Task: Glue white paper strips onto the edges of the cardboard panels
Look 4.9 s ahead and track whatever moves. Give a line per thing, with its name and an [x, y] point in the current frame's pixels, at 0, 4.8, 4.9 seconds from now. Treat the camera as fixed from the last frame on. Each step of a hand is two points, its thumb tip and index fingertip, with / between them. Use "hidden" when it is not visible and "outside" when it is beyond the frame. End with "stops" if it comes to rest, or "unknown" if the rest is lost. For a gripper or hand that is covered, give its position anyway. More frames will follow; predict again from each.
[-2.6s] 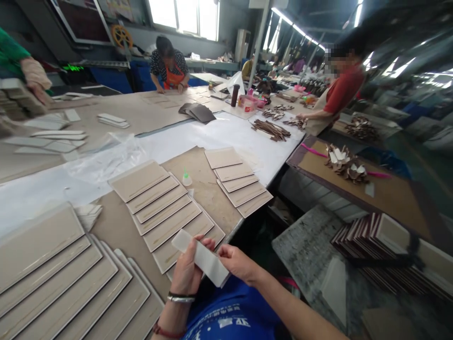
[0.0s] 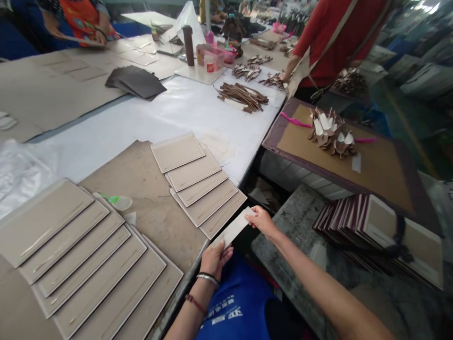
bundle of white paper strips: [232, 230] outside outside
left hand: [226, 240]/[224, 240] outside outside
right hand: [246, 217]/[249, 214] [55, 335]/[69, 337] [74, 337]/[89, 339]

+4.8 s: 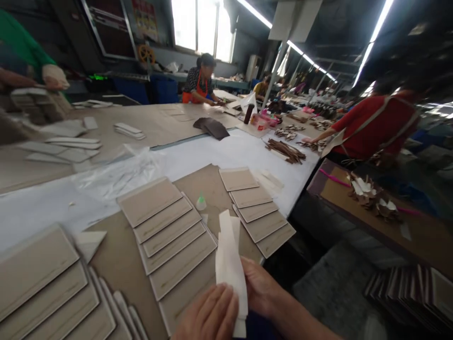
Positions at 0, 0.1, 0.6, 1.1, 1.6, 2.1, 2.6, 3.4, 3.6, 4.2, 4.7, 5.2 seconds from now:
bundle of white paper strips: [231, 272] [243, 284] [295, 294] [305, 336] outside outside outside outside outside outside outside outside
white paper strip: hidden hidden hidden hidden outside outside [222, 338] [208, 331] [209, 330] [210, 327] [213, 314] [215, 311]
left hand: [232, 327]/[243, 308] [246, 331]/[254, 311] outside/[316, 333] [285, 302]/[284, 294] outside outside outside outside outside outside outside outside
right hand: [226, 262]/[224, 271] [235, 268]/[237, 277] [287, 264]/[273, 276] [296, 307]/outside outside outside [212, 339]/outside [199, 328]/[208, 339] [199, 328]/[208, 338] [199, 329]/[205, 333] [235, 282]/[240, 289] [243, 278]/[242, 279]

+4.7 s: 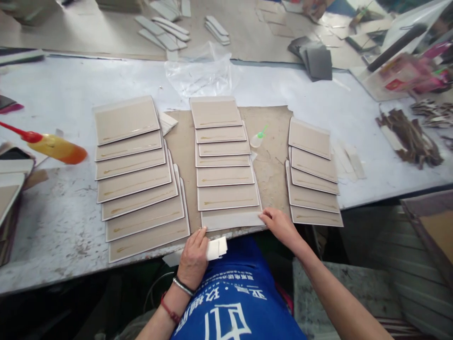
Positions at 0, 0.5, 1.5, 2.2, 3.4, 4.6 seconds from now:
right hand: [259, 214]/[260, 222] [265, 218]/[264, 218] [260, 218]/[259, 221] [260, 218]/[263, 216] stops

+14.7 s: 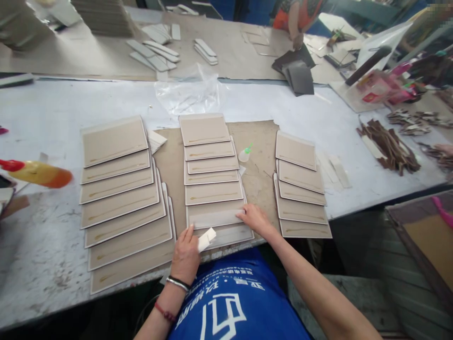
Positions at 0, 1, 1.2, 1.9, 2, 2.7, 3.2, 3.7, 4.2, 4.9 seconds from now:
bundle of white paper strips: [205, 240] [205, 240] [205, 240] [206, 240] [205, 239] [206, 239] [205, 240] [187, 262] [190, 259] [201, 229]
white paper strip: hidden hidden hidden hidden hidden hidden hidden hidden [207, 245] [211, 204]
left hand: [191, 243]/[198, 245] [191, 243]/[199, 246] [192, 242]/[198, 245] [191, 243]/[198, 245] [191, 243]/[198, 245] [191, 244]/[199, 244] [190, 245]/[198, 246] [205, 255]/[206, 267] [209, 257]/[209, 260] [197, 231]/[205, 231]
right hand: [239, 215]/[242, 216] [239, 214]/[243, 214] [238, 214]/[242, 214] [250, 210]/[253, 211] [253, 210]/[254, 211] [242, 231]/[242, 215] [239, 235]/[236, 220] [203, 252]/[205, 249] [214, 239]/[217, 244] [207, 198]/[212, 203]

